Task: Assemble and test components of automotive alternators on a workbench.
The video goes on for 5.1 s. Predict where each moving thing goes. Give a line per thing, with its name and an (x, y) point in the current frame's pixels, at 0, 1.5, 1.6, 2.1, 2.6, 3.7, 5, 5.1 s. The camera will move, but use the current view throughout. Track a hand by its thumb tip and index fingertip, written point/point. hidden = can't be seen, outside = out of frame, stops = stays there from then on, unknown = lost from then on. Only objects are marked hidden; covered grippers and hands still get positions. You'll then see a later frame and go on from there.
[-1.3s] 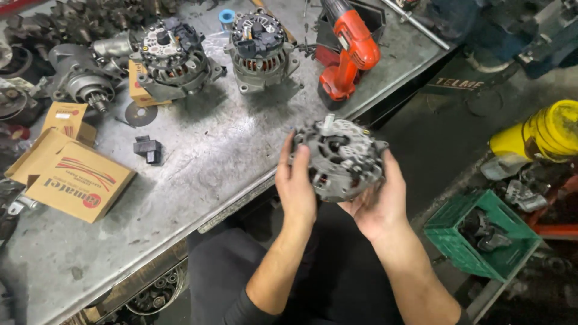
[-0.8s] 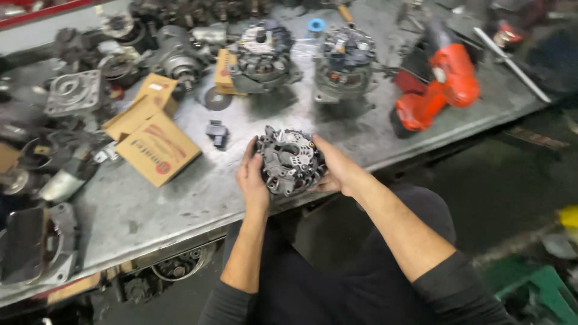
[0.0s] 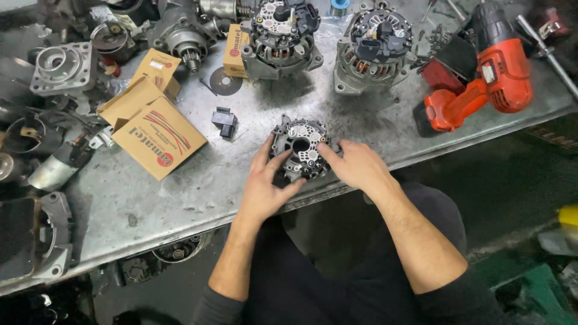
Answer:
left hand: (300, 183)/(287, 150) (277, 169)/(275, 155) (278, 168)/(276, 156) (281, 175)/(279, 160) (288, 174)/(283, 161) (286, 172)/(281, 161) (275, 178)/(272, 166) (275, 177)/(271, 167)
right hand: (321, 146)/(342, 152) (316, 182)/(338, 159) (314, 182)/(337, 163) (316, 180)/(336, 163) (316, 188)/(332, 157) (315, 194)/(333, 150) (313, 198)/(329, 152) (314, 198)/(330, 153)

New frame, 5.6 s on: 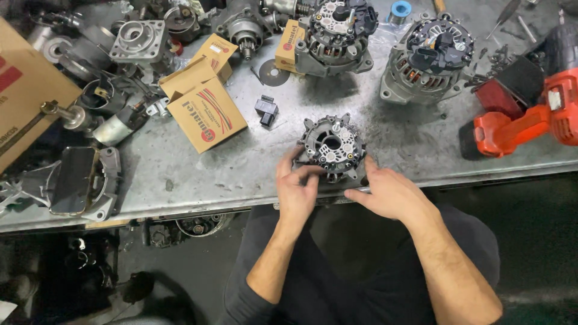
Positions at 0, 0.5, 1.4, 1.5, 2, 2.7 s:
alternator rear housing with stator and rectifier: (333, 147) (332, 148) (332, 148) (332, 147) (333, 153) (321, 135)
left hand: (315, 173)/(317, 165) (315, 169)/(311, 158) (314, 172)/(313, 159) (313, 172)/(312, 159) (314, 177)/(310, 165) (316, 150)/(309, 141)
right hand: (348, 196)/(371, 156) (347, 198)/(366, 160) (346, 198)/(367, 161) (345, 198)/(366, 160) (349, 203)/(367, 163) outside/(516, 311)

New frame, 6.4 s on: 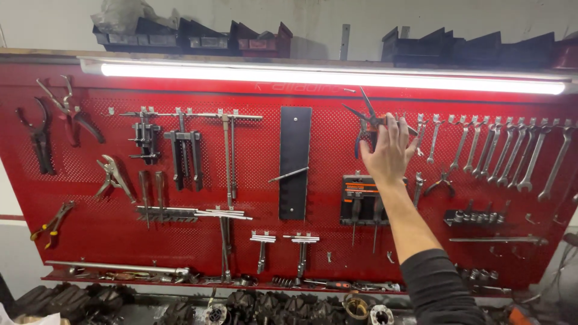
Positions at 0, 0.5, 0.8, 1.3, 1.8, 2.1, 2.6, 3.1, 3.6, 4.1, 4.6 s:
orange-handled needle-nose pliers: (372, 125) (434, 242) outside hidden outside outside outside outside outside outside outside
right hand: (362, 142)/(379, 127) (420, 220)/(423, 214) outside unknown

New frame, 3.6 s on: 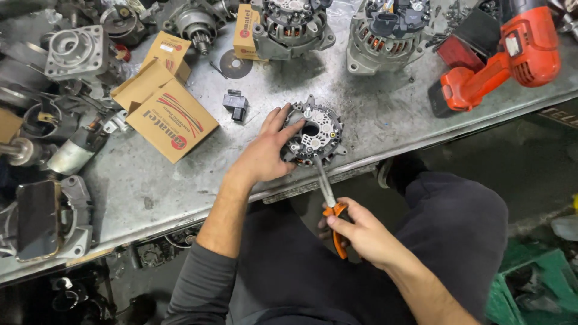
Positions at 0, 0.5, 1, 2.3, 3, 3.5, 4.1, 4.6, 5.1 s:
alternator rear housing with stator and rectifier: (313, 134) (312, 132) (312, 132) (309, 136) (307, 132) (307, 134) (301, 138) stops
orange-handled needle-nose pliers: (333, 209) (346, 203) (342, 200) (351, 197) (348, 197) (354, 190) (352, 193) (345, 201) (340, 201)
left hand: (291, 168)/(305, 121) (291, 168)/(302, 121) (290, 167)/(301, 120) (287, 170)/(299, 124) (307, 160)/(296, 124) (328, 169)/(295, 125) (298, 173)/(294, 136) (306, 163)/(296, 140) (310, 154)/(295, 138)
right hand: (333, 216)/(327, 207) (347, 211)/(339, 203) (343, 207)/(331, 204) (355, 202)/(337, 201) (348, 204)/(339, 203) (355, 198)/(344, 195) (353, 200)/(345, 198) (345, 208)/(336, 207) (341, 209)/(333, 209)

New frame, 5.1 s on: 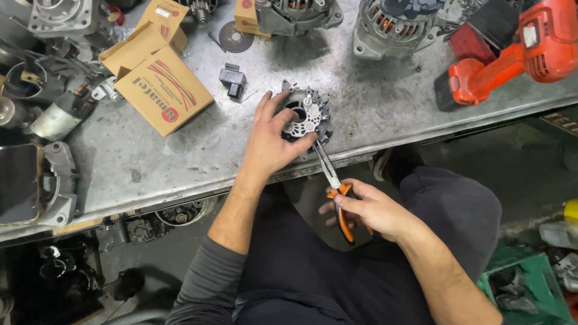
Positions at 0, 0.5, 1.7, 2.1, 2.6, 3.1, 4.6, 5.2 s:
alternator rear housing with stator and rectifier: (303, 118) (303, 117) (303, 117) (302, 119) (298, 119) (297, 120) (296, 126) (290, 114)
orange-handled needle-nose pliers: (338, 189) (337, 187) (335, 184) (344, 185) (349, 176) (336, 168) (334, 172) (328, 173)
left hand: (312, 138)/(297, 120) (301, 136)/(297, 119) (302, 129)/(296, 119) (301, 133)/(296, 120) (319, 155)/(294, 114) (315, 155)/(296, 114) (305, 159)/(296, 116) (289, 161)/(287, 110)
right hand: (338, 197)/(329, 196) (337, 193)/(328, 192) (331, 185)/(325, 190) (344, 191)/(335, 191) (349, 180)/(337, 177) (337, 171)/(325, 172) (335, 174)/(325, 176) (329, 179)/(320, 179)

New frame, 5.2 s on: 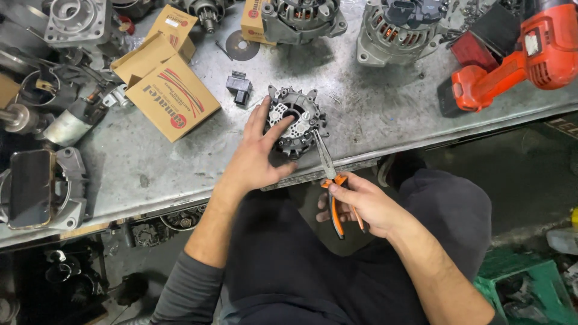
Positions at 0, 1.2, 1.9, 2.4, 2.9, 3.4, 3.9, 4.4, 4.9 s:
alternator rear housing with stator and rectifier: (294, 122) (287, 127) (295, 126) (429, 184) (451, 210) (456, 262) (455, 263) (451, 264) (436, 257)
orange-handled needle-nose pliers: (333, 180) (347, 117) (372, 131) stops
left hand: (293, 168)/(292, 118) (266, 146)/(244, 126) (263, 140)/(254, 124) (387, 175)/(386, 135) (406, 201)/(413, 178) (449, 214)/(450, 213) (425, 202)/(435, 210) (416, 199)/(428, 207) (385, 187)/(421, 204)
right hand: (334, 186)/(324, 186) (351, 131)/(358, 108) (332, 124)/(330, 115) (442, 223)/(457, 202) (473, 271)/(455, 238) (515, 316)/(471, 270) (501, 308)/(496, 278) (493, 312)/(501, 281) (450, 312)/(506, 286)

